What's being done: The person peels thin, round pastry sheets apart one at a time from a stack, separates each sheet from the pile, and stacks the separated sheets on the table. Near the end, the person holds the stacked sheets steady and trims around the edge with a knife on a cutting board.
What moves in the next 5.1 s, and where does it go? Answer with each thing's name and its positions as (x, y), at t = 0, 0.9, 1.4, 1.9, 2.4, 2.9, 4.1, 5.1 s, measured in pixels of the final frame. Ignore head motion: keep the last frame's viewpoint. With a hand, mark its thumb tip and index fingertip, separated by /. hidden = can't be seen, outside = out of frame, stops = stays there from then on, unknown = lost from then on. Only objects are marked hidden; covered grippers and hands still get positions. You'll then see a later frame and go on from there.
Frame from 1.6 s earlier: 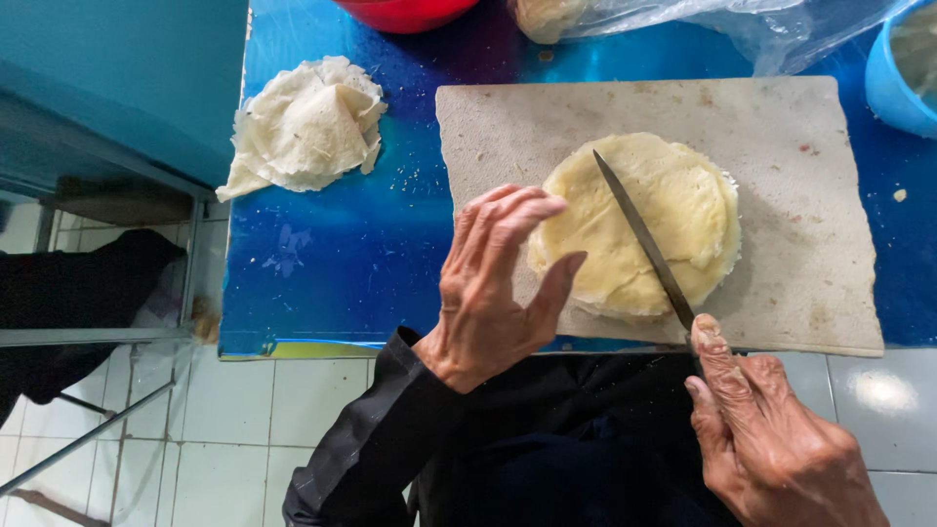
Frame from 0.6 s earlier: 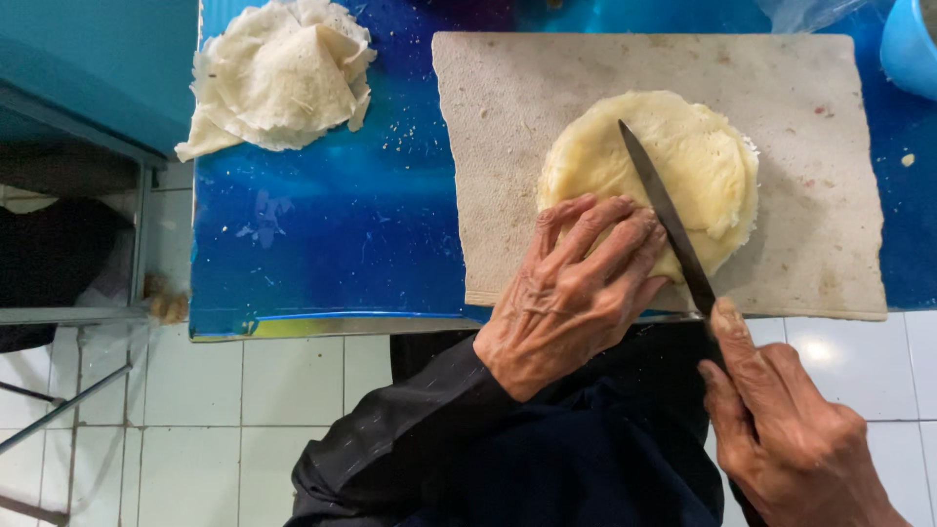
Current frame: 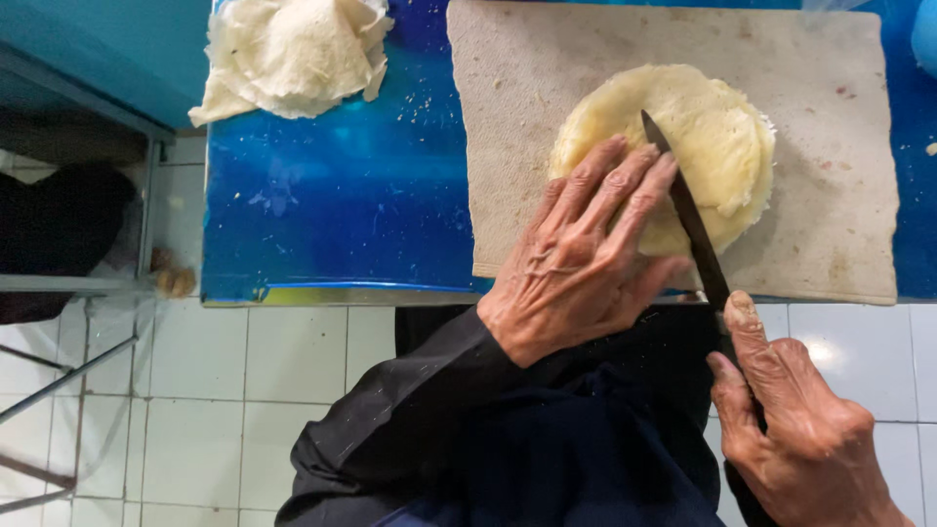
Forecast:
kitchen knife with dark handle: (703, 255) (705, 281) (703, 290) (690, 265) (691, 263) (704, 292) (704, 290) (702, 323)
left hand: (659, 259)/(648, 179) (658, 235)/(640, 157) (663, 236)/(643, 160) (659, 232)/(636, 159) (663, 233)/(644, 154) (661, 233)/(644, 151) (663, 222)/(639, 141) (659, 223)/(635, 141)
right hand: (720, 373)/(739, 293) (715, 396)/(738, 318) (714, 396)/(732, 326) (697, 387)/(718, 314) (703, 390)/(725, 315) (724, 416)/(742, 345) (725, 419)/(745, 350) (723, 441)/(738, 376)

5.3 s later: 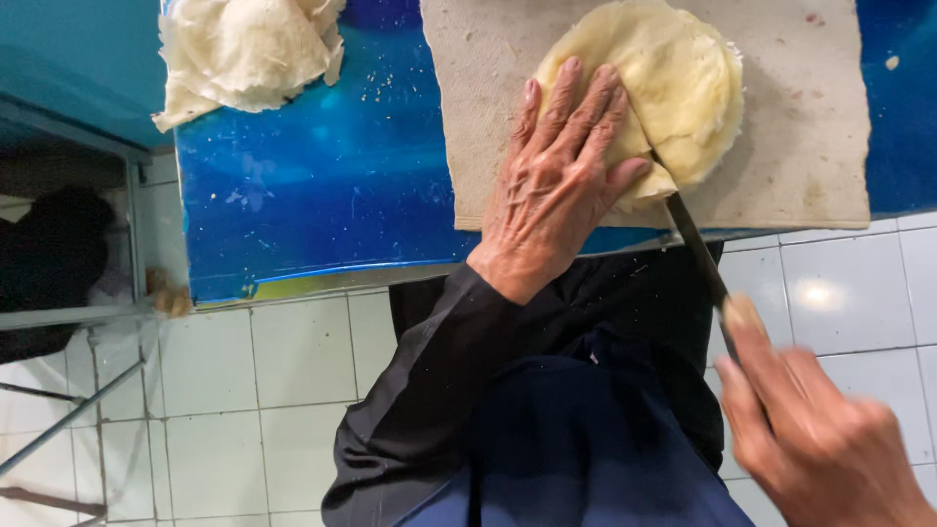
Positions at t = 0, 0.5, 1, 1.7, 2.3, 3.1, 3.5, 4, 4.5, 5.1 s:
kitchen knife with dark handle: (703, 261) (696, 266) (670, 241) (710, 148) (693, 141) (678, 131) (667, 130) (669, 136) (651, 111) (665, 133)
left hand: (638, 168)/(615, 90) (626, 165)/(603, 88) (623, 165)/(604, 90) (644, 152)/(602, 52) (646, 151)/(599, 61) (645, 147)/(601, 56) (644, 148)/(600, 56) (622, 91)/(582, 14) (623, 100)/(591, 23) (626, 111)/(594, 33)
right hand: (718, 372)/(724, 301) (725, 385)/(747, 317) (704, 372)/(711, 291) (725, 250)/(751, 177) (710, 250)/(736, 173) (692, 220)/(710, 145) (686, 230)/(698, 145) (685, 238)/(691, 151) (671, 212)/(671, 128) (691, 250)/(692, 169)

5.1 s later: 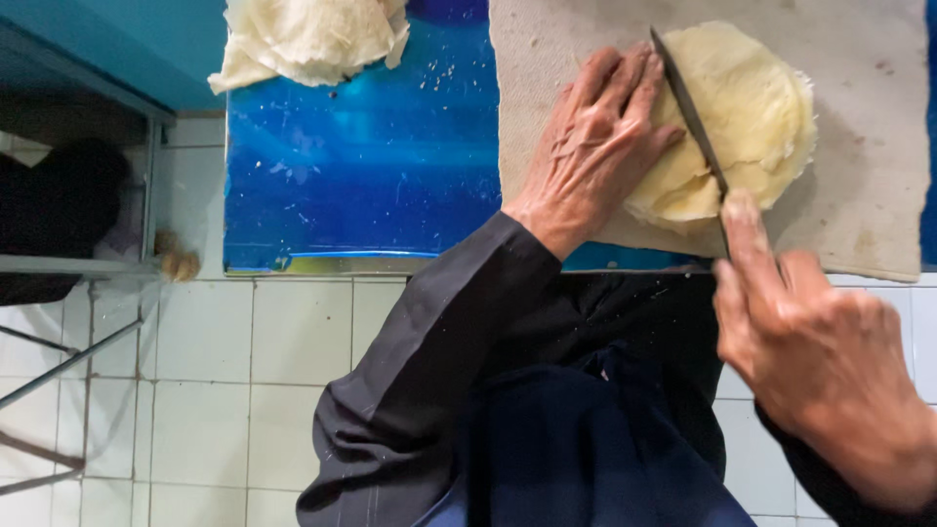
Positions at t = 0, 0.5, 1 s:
kitchen knife with dark handle: (712, 164) (701, 143) (703, 150)
right hand: (722, 283)/(734, 203) (715, 253)/(726, 169) (717, 261)/(725, 177)

